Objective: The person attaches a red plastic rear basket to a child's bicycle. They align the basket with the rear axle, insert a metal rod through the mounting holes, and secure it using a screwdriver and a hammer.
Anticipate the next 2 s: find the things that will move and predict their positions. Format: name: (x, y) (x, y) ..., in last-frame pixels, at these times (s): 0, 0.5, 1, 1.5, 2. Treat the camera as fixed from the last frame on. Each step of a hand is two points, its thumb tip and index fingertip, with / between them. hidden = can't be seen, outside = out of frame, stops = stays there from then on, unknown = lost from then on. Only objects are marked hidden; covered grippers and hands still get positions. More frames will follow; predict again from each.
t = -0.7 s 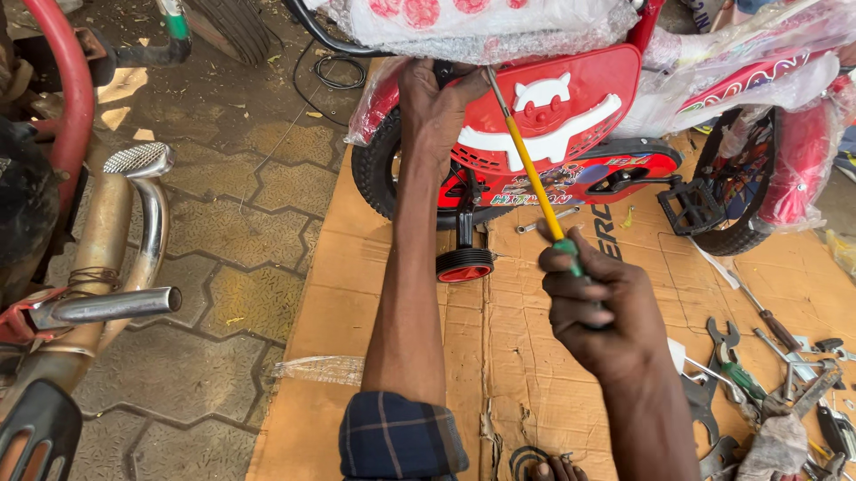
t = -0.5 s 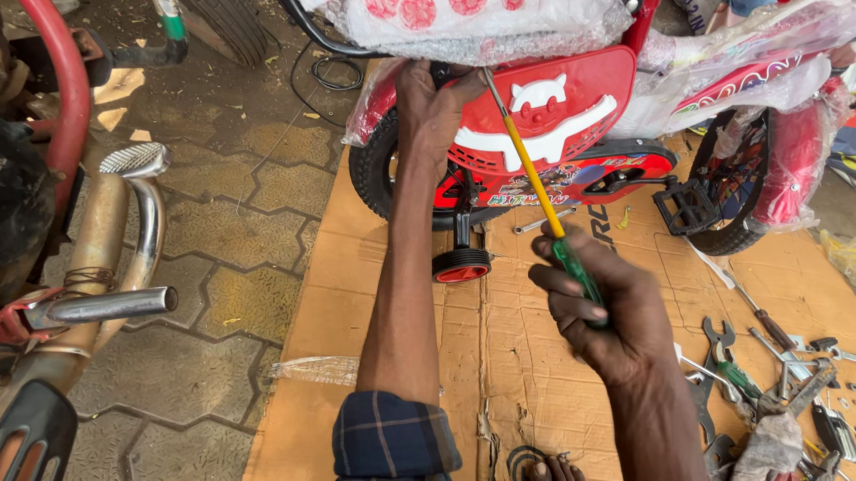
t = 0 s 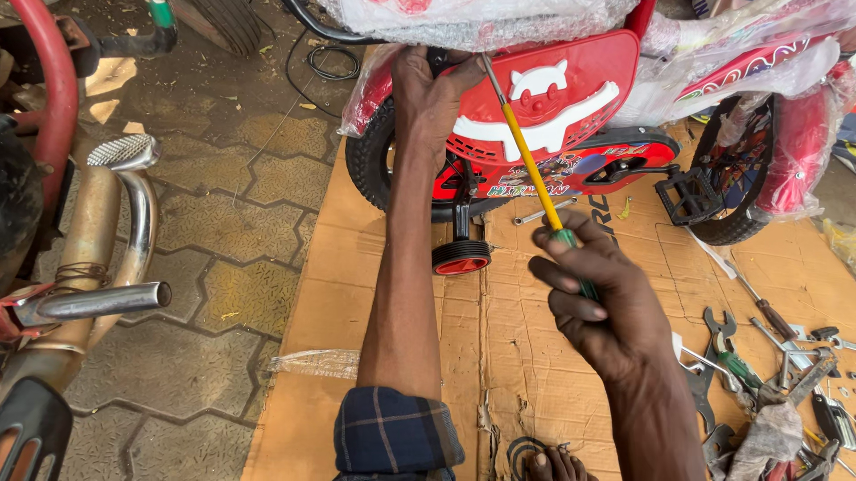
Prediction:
yellow screwdriver with green handle: (538, 183) (546, 177) (614, 222) (643, 339) (662, 353)
left hand: (488, 63)/(473, 43) (493, 64)/(471, 55) (493, 70)/(467, 47) (441, 83)/(428, 77) (342, 90)/(364, 104)
right hand: (565, 235)/(553, 216) (584, 223)/(554, 211) (586, 243)/(597, 248) (579, 323)/(622, 321) (591, 329)/(600, 315)

